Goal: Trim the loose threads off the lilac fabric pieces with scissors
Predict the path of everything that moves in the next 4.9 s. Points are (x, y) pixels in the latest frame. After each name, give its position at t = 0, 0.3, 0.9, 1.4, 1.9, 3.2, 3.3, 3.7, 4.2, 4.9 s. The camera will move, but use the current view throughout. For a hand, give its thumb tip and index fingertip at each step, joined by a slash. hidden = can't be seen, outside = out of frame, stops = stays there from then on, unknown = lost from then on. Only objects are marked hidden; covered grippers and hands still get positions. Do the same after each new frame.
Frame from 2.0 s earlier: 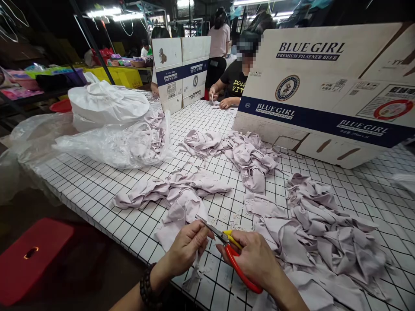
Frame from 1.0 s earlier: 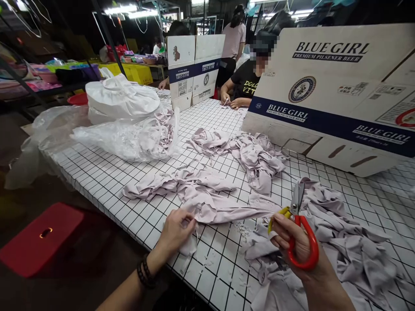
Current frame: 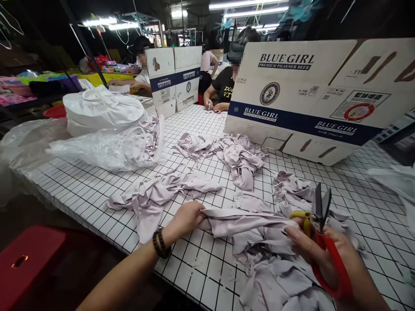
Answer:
red and yellow scissors: (321, 238) (303, 238) (280, 239) (243, 238) (220, 227) (256, 232) (259, 235) (246, 240) (242, 242) (242, 242)
lilac fabric piece: (240, 223) (219, 235) (227, 210) (215, 204) (206, 198) (217, 192) (218, 192) (219, 195) stops
left hand: (206, 214)/(209, 216) (168, 209)/(167, 210) (207, 182)/(201, 182) (203, 224)/(197, 232) (206, 232)/(210, 241) (232, 219)/(240, 233) (231, 217)/(237, 231) (227, 219)/(227, 234) (220, 222)/(222, 234) (224, 221)/(226, 236)

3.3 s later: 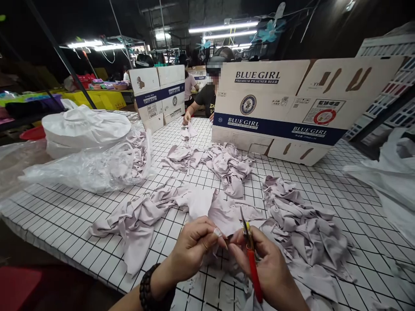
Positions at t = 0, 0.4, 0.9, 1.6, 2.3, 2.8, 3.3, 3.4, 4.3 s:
red and yellow scissors: (250, 249) (239, 256) (235, 258) (235, 258) (233, 257) (232, 240) (275, 237) (276, 240) (249, 248)
lilac fabric piece: (207, 206) (209, 209) (207, 209) (207, 209) (208, 209) (206, 209) (209, 191) (202, 151) (187, 154)
left hand: (219, 234)/(227, 248) (216, 236)/(218, 252) (211, 238)/(214, 252) (214, 237)/(217, 254) (215, 236)/(217, 255) (210, 228)/(212, 243) (212, 153)/(212, 163) (201, 126)/(205, 131) (190, 193)/(188, 190)
right hand: (229, 246)/(240, 250) (230, 265)/(247, 268) (226, 262)/(242, 266) (226, 261)/(247, 273) (225, 258)/(247, 273) (217, 250)/(226, 242) (245, 225)/(253, 236) (248, 231)/(252, 239) (229, 249)/(241, 259)

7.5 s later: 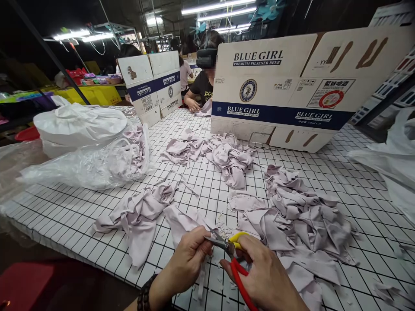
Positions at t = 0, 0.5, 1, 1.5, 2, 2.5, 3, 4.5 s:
red and yellow scissors: (232, 253) (233, 256) (232, 255) (246, 252) (245, 239) (258, 236) (253, 218) (242, 255)
lilac fabric piece: (188, 223) (186, 223) (186, 223) (185, 224) (201, 232) (209, 232) (223, 218) (223, 221)
left hand: (212, 239)/(209, 257) (213, 239)/(210, 258) (212, 238)/(216, 254) (215, 238)/(219, 252) (177, 215)/(184, 211) (183, 211)/(169, 222) (216, 230)/(222, 239) (218, 240)/(219, 257)
right hand: (226, 258)/(240, 261) (227, 258)/(246, 266) (227, 256)/(249, 266) (233, 239)/(234, 262) (224, 236)/(235, 238) (237, 232)/(247, 233) (238, 215)/(245, 213) (234, 265)/(253, 269)

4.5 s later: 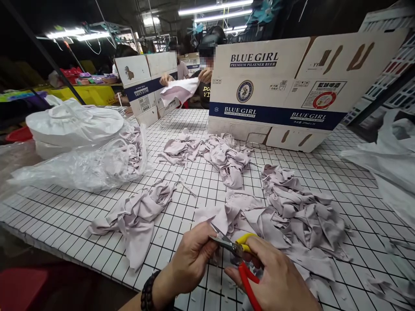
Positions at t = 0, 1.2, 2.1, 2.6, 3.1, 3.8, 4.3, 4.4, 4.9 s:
red and yellow scissors: (240, 254) (237, 260) (249, 249) (252, 228) (249, 231) (219, 237) (214, 269) (219, 264) (227, 260)
lilac fabric piece: (220, 220) (219, 224) (219, 226) (215, 225) (179, 147) hidden hidden hidden hidden
lilac fabric piece: (139, 225) (139, 225) (139, 225) (139, 225) (137, 232) (146, 228) (153, 229) stops
left hand: (216, 240)/(216, 256) (216, 242)/(215, 261) (214, 237)/(218, 252) (216, 194)/(213, 204) (174, 196)/(168, 197) (197, 243)/(199, 241) (207, 247)/(211, 251) (204, 253)/(208, 250) (196, 249)/(201, 254)
right hand: (232, 264)/(250, 267) (230, 264)/(251, 276) (225, 254)/(240, 256) (231, 228)/(244, 235) (228, 233)/(240, 242) (207, 243)/(214, 241) (219, 271)/(215, 275) (216, 271)/(213, 267) (208, 258)/(213, 256)

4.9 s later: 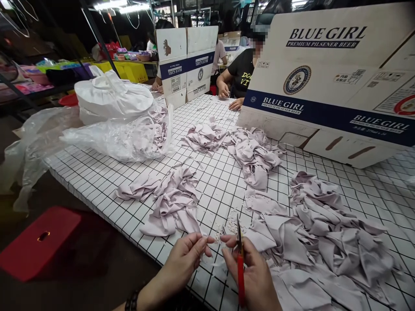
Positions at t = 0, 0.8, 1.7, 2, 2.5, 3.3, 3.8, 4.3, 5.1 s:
red and yellow scissors: (240, 257) (245, 199) (246, 229) (258, 229) (259, 249) (251, 255) (250, 257) (248, 256) (247, 256)
lilac fabric piece: (175, 207) hidden (224, 224) (228, 226) (225, 212) stops
left hand: (212, 238)/(214, 243) (207, 176)/(225, 178) (226, 215)/(233, 232) (222, 222)/(229, 233) (227, 225)/(233, 239) (231, 234)/(227, 251) (231, 238)/(231, 252) (230, 233)/(230, 250) (228, 234)/(227, 251)
right hand: (221, 250)/(225, 249) (218, 199)/(230, 197) (224, 219)/(235, 223) (237, 217)/(246, 222) (239, 244)/(250, 249) (243, 257)/(259, 265) (244, 263)/(262, 273) (240, 254)/(263, 275) (240, 259)/(265, 277)

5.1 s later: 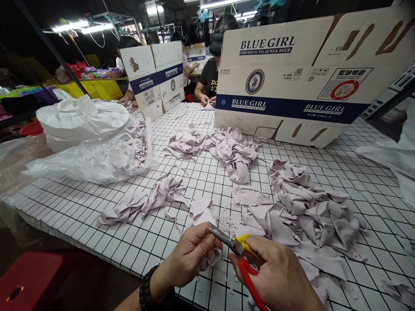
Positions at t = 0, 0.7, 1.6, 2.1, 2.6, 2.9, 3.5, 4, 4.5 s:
red and yellow scissors: (239, 251) (251, 238) (237, 224) (263, 211) (265, 209) (267, 208) (252, 227) (222, 220) (233, 216)
lilac fabric piece: (204, 217) (204, 217) (199, 228) (220, 231) (213, 222) (220, 211) (217, 209) (212, 209) (209, 211)
left hand: (215, 234)/(217, 252) (213, 230)/(216, 247) (229, 280)/(221, 288) (192, 253)/(195, 241) (198, 195)/(197, 197) (203, 189)/(200, 191) (213, 237)/(212, 237) (199, 242)/(204, 250) (208, 231)/(207, 226)
right hand: (233, 256)/(257, 268) (230, 252)/(241, 249) (216, 227)/(226, 229) (242, 212)/(248, 209) unknown

